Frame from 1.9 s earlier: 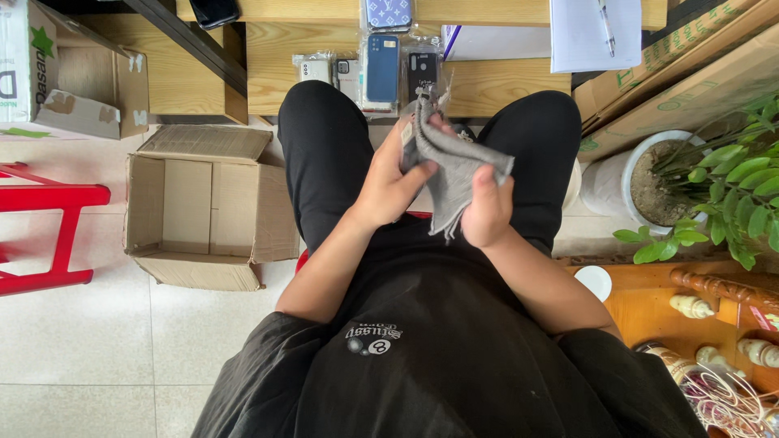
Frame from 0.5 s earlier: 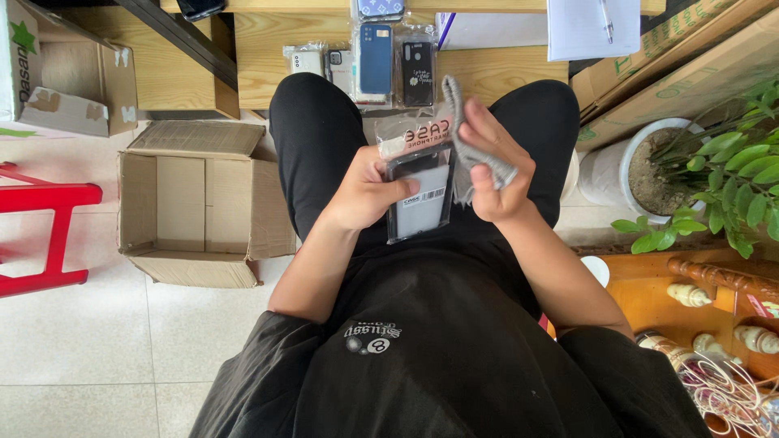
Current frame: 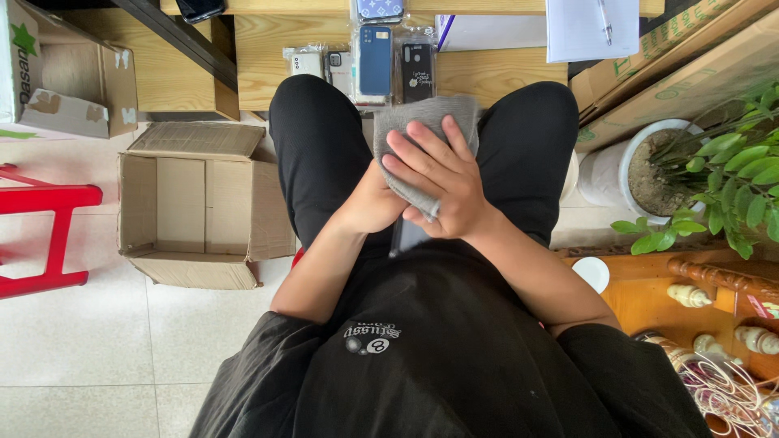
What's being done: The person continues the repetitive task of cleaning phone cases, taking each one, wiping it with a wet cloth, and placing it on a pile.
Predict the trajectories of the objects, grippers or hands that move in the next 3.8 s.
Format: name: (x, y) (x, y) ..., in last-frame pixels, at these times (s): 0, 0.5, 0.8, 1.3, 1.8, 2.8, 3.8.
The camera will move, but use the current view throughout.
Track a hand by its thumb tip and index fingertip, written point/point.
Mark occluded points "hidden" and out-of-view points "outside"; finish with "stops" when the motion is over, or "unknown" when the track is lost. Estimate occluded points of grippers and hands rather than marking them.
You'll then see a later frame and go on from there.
gray cleaning cloth: (424, 144) (428, 144) (438, 134) (467, 135) (438, 127) (435, 131) (465, 142)
bagged white phone case with black flower: (411, 207) (412, 210) (418, 199) (411, 178) (418, 201) (415, 204) (415, 181)
left hand: (419, 189)/(433, 148) (414, 197)/(430, 175) (418, 191)/(423, 118) (406, 183)/(410, 97) (421, 198)/(435, 128) (416, 194)/(429, 134) (414, 188)/(413, 94)
right hand: (402, 222)/(383, 163) (407, 216)/(384, 161) (437, 184)/(425, 136) (500, 162)/(489, 141) (427, 172)/(428, 119) (425, 191)/(409, 146) (475, 158)/(455, 139)

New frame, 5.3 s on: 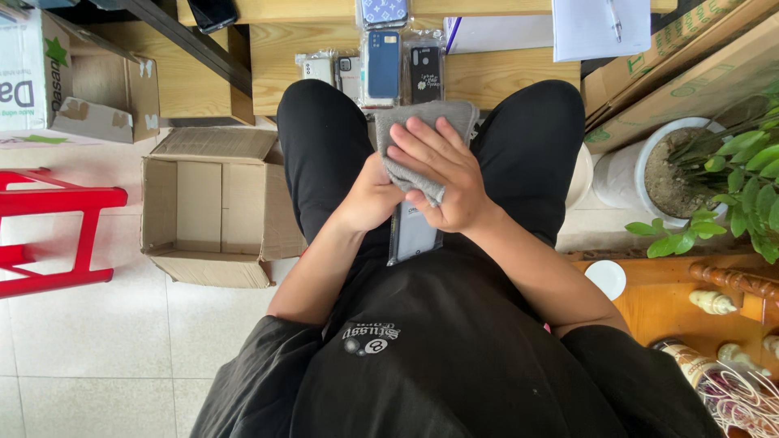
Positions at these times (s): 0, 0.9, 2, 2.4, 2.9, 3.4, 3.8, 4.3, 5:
gray cleaning cloth: (421, 144) (426, 203) (401, 178) (426, 139) (481, 92) (474, 139) (411, 157) (448, 81) (478, 81)
bagged white phone case with black flower: (414, 209) (380, 141) (395, 98) (424, 125) (454, 181) (400, 124) (408, 112) (433, 160) (376, 10)
left hand: (421, 190)/(425, 159) (358, 104)/(369, 91) (351, 106)/(386, 75) (396, 148)/(430, 126) (443, 211)/(464, 138) (395, 138)/(396, 106) (357, 127)/(412, 103) (430, 171)/(432, 127) (364, 2)/outside
right hand: (405, 201)/(388, 154) (427, 219)/(418, 177) (384, 240)/(372, 192) (404, 182)/(406, 122) (509, 108)/(499, 62) (485, 165)/(485, 109) (391, 216)/(377, 172) (460, 96)/(445, 58) (520, 57)/(491, 68)

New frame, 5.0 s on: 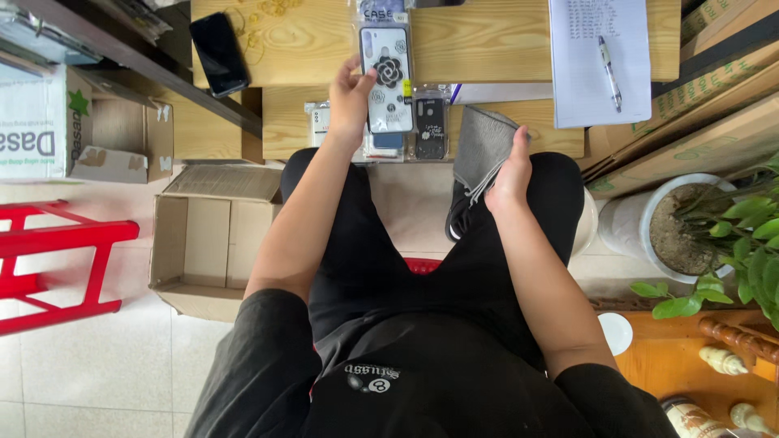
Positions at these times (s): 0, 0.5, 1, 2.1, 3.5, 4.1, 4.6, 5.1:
gray cleaning cloth: (483, 148) (474, 146) (533, 132) (537, 121) (453, 206) (424, 237) (475, 238) (437, 216)
bagged white phone case with black flower: (386, 75) (385, 43) (390, 51) stops
bagged black phone case with daisy: (428, 127) (428, 127) (428, 127) (441, 129) (443, 198) (410, 169) (417, 181) (410, 188)
left hand: (374, 73)/(364, 60) (371, 23)/(362, 22) (411, 74)/(404, 60) (456, 153)/(444, 149) (426, 249)/(438, 201) (391, 223)/(400, 168) (410, 228)/(400, 180) (404, 246)/(403, 190)
right hand: (525, 132)/(497, 134) (516, 132)/(486, 130) (592, 132)/(555, 114) (593, 105)/(561, 100) (409, 270)/(413, 209) (405, 287)/(395, 248) (494, 268)/(477, 203) (417, 247)/(435, 207)

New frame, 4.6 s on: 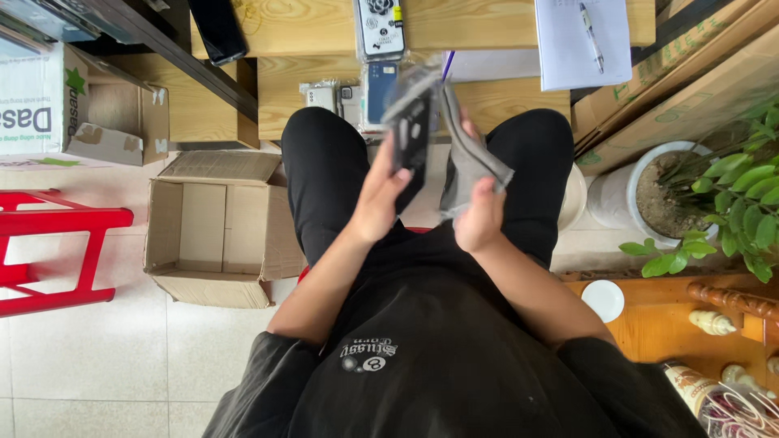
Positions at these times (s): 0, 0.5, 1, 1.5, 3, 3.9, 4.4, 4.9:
gray cleaning cloth: (469, 161) (432, 149) (460, 174) (420, 159) (409, 195) (430, 151) (436, 170) (442, 180)
bagged black phone case with daisy: (411, 140) (405, 143) (385, 131) (421, 162) (399, 135) (407, 181) (413, 183) (404, 208)
left hand: (406, 173)/(395, 131) (402, 186)/(398, 135) (370, 156)/(352, 109) (388, 187)/(411, 152) (375, 158)/(373, 105) (417, 215)/(411, 149) (423, 197)/(433, 178) (415, 208)/(428, 178)
right hand: (487, 187)/(469, 128) (414, 183)/(429, 138) (482, 183)/(487, 182) (396, 215)/(391, 159) (392, 260)/(374, 217) (422, 209)/(413, 147) (439, 232)/(411, 187) (459, 215)/(432, 171)

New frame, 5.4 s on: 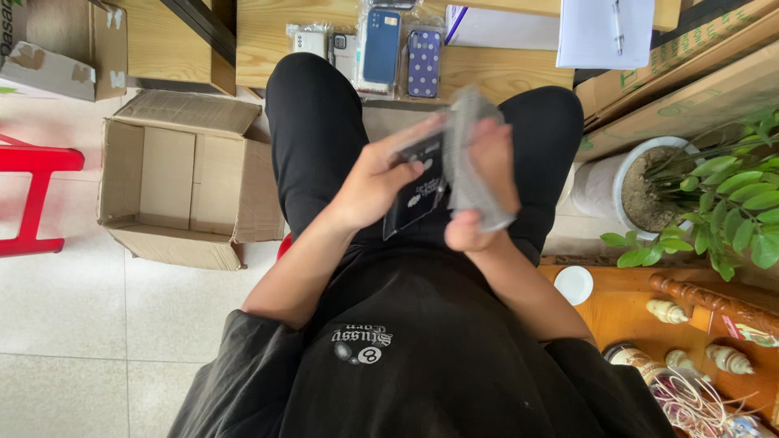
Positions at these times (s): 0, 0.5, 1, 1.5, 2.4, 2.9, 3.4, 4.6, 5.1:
gray cleaning cloth: (469, 164) (464, 148) (426, 150) (436, 156) (442, 136) (452, 161) (429, 166) (434, 166) (475, 120)
bagged black phone case with daisy: (416, 183) (414, 189) (412, 208) (406, 221) (409, 208) (405, 148) (421, 152) (383, 125) (403, 147)
left hand: (426, 167)/(441, 126) (419, 186)/(441, 142) (425, 183)/(441, 135) (430, 197)/(450, 170) (421, 180)/(431, 113) (403, 151)/(400, 80) (433, 167)/(417, 89) (343, 93)/(335, 43) (357, 98)/(391, 66)
right hand: (466, 208)/(480, 139) (471, 159)/(461, 119) (405, 218)/(387, 168) (421, 228)/(395, 173) (428, 189)/(423, 131) (477, 187)/(486, 155) (428, 203)/(421, 140) (424, 179)/(417, 158) (447, 186)/(452, 129)

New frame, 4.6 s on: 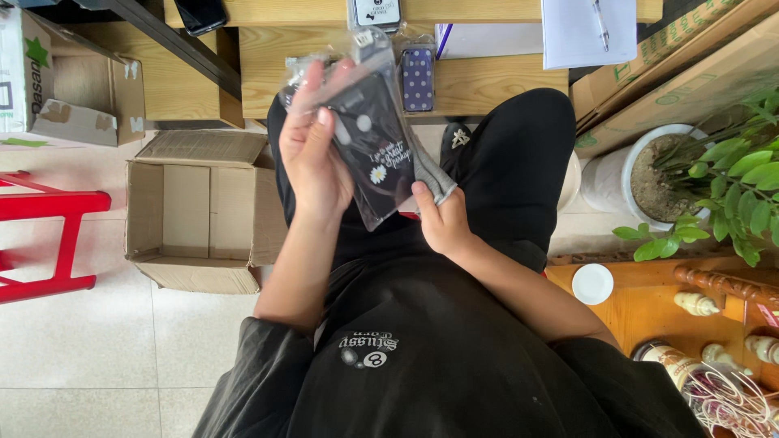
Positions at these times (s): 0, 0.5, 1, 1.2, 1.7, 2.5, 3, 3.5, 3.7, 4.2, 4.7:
gray cleaning cloth: (428, 176) (457, 130) (413, 148) (411, 165) (406, 189) (411, 140) (419, 174) (461, 172) (419, 161) (417, 153) (437, 149)
bagged black phone case with daisy: (371, 144) (393, 162) (407, 167) (401, 136) (366, 117) (402, 129) (369, 106) (371, 102) (418, 118) (426, 129) (429, 142)
left hand: (330, 118)/(319, 73) (344, 121)/(375, 88) (357, 127)/(403, 99) (373, 128)/(384, 73) (318, 88)/(336, 50) (338, 132)/(395, 97) (321, 102)/(333, 72) (352, 126)/(351, 92) (399, 158)/(398, 112) (350, 167)/(417, 133) (416, 206)/(425, 150)
right hand: (419, 190)/(412, 171) (437, 195)/(436, 141) (386, 215)/(377, 157) (388, 227)/(375, 181) (397, 250)/(377, 218) (385, 212)/(368, 157) (406, 230)/(389, 194) (487, 180)/(469, 173) (416, 185)/(410, 125) (398, 221)/(383, 157) (408, 205)/(404, 147)

